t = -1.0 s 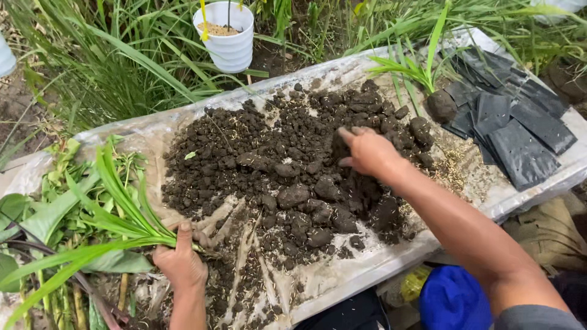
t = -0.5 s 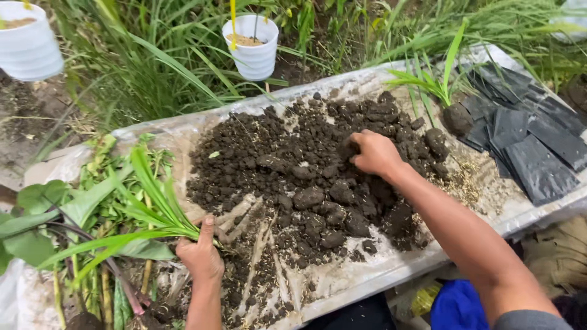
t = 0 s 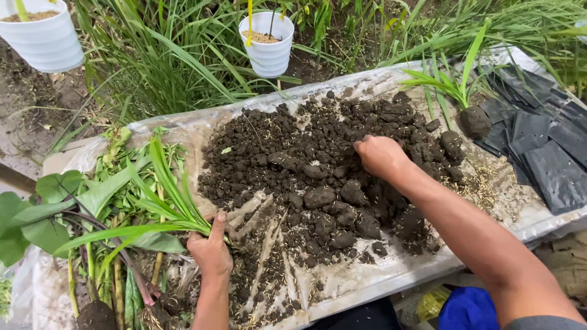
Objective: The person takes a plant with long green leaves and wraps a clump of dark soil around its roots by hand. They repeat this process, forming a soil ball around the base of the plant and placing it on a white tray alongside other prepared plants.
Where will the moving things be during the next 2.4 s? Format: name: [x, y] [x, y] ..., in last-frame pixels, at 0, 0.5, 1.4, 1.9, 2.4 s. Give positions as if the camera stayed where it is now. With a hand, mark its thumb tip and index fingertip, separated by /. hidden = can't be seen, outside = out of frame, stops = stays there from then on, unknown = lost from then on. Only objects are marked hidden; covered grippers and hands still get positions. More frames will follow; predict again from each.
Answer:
plant with long green leaves: [178, 213] [178, 213] [163, 220] [171, 221] [172, 222]
clump of dark soil: [359, 152] [369, 141] [260, 204] [274, 206] [281, 192]
left hand: [224, 214]/[221, 217] [226, 214]/[226, 226] [214, 218]/[207, 218] [219, 219]/[213, 220] [217, 219]/[218, 223]
right hand: [372, 149]/[360, 148] [366, 149]/[365, 142] [249, 213]/[241, 200] [268, 187]/[262, 198] [280, 178]/[284, 212]

